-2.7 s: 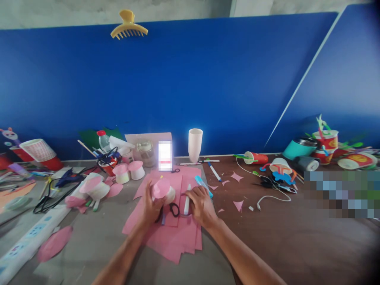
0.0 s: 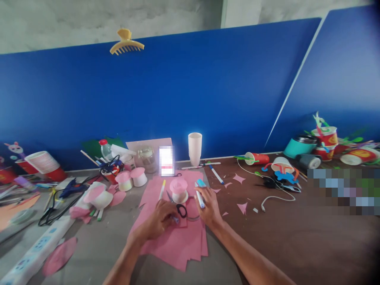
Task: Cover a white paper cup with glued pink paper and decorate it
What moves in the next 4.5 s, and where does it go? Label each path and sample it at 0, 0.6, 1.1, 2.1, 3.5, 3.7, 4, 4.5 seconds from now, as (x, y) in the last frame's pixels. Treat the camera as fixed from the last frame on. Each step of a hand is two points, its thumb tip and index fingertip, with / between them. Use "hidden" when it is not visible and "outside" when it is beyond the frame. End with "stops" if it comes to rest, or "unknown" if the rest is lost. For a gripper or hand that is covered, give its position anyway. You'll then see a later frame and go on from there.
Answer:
white marker with purple end: (200, 199) (189, 219) (189, 221) (191, 223) (178, 234) stops
purple marker cap: (176, 220) (170, 205) (169, 207) (174, 211) stops
white marker with yellow tip: (161, 192) (161, 192) (161, 192) (161, 192) (148, 182) (179, 203) (181, 212) (182, 211)
yellow marker cap: (164, 184) (164, 184) (164, 184) (164, 184) (147, 167) (188, 196) (193, 205) (190, 205)
left hand: (175, 218)/(178, 220) (172, 207)/(173, 204) (171, 208)/(173, 208) (178, 219)/(183, 208) (149, 191)/(152, 190) (175, 207)/(176, 212) (182, 217)/(184, 217) unknown
right hand: (198, 196)/(193, 190) (186, 225)/(179, 213) (186, 225)/(179, 216) (180, 220)/(171, 218) (179, 217)/(173, 213) (188, 209)/(182, 201) (188, 204)/(185, 208) (187, 199)/(189, 210)

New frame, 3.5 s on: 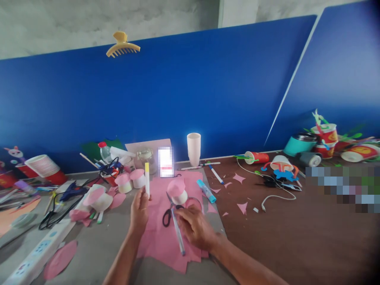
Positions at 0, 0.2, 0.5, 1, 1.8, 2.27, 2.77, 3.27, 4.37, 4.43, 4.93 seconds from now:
white marker with yellow tip: (147, 184) (178, 205) (180, 214) (180, 213) (179, 215) hidden hidden hidden hidden (155, 207) (156, 201)
yellow marker cap: (147, 169) (187, 197) (192, 207) (189, 206) (187, 211) (188, 212) (181, 216) hidden (204, 195) (223, 184) (178, 214)
left hand: (149, 192)/(152, 191) (174, 209)/(176, 214) (182, 218)/(184, 219) unknown
right hand: (179, 219)/(173, 215) (187, 211)/(181, 202) (187, 205)/(184, 210) (186, 201)/(188, 211) (181, 210)/(182, 221) (180, 213)/(181, 222) (180, 208)/(183, 220) (181, 214)/(187, 225) (202, 191)/(208, 206) (213, 181)/(216, 199) (177, 214)/(181, 221)

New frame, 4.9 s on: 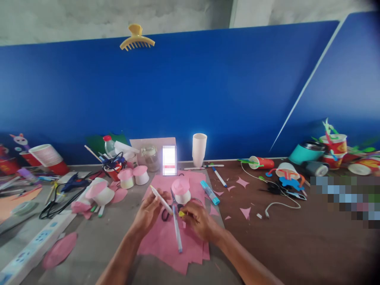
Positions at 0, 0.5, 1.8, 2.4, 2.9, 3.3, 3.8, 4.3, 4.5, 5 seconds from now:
white paper cup with pink paper top: (181, 189) (181, 189) (181, 189) (181, 190) (180, 191) (176, 190) (170, 190) stops
white marker with yellow tip: (161, 199) (166, 200) (178, 215) (202, 194) (199, 194) (199, 197) (185, 193) (184, 192) (183, 196) (183, 195)
yellow marker cap: (182, 214) (181, 214) (194, 240) (202, 216) (201, 216) (210, 218) (198, 210) (199, 205) stops
left hand: (162, 195)/(162, 195) (164, 198)/(164, 194) (172, 206)/(177, 205) (180, 200)/(172, 186) (183, 198)/(179, 184) (179, 196)/(173, 189) (176, 195)/(169, 186) (175, 191)/(173, 190) (174, 192)/(171, 188) (175, 192)/(172, 188)
right hand: (180, 213)/(184, 221) (181, 213)/(186, 225) (179, 224)/(171, 206) (198, 201)/(193, 193) (195, 202)/(190, 192) (199, 202)/(194, 195) (184, 192)/(179, 192) (181, 188)/(174, 187) (177, 191)/(172, 192) (178, 191)/(173, 193)

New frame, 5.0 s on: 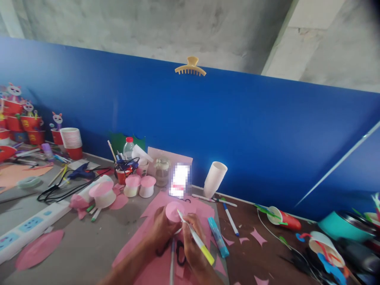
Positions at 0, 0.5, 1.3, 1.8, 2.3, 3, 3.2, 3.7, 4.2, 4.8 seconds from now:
yellow marker cap: (208, 255) (209, 256) (209, 255) (209, 257) (208, 256) (206, 258) (208, 258) (209, 255) (212, 252) (218, 245)

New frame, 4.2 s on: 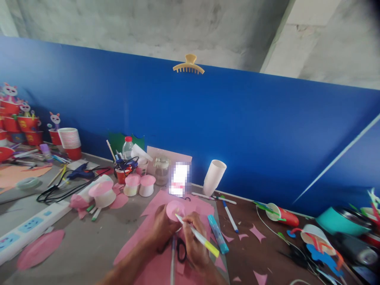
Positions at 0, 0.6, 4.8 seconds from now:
yellow marker cap: (212, 249) (217, 241) (216, 245)

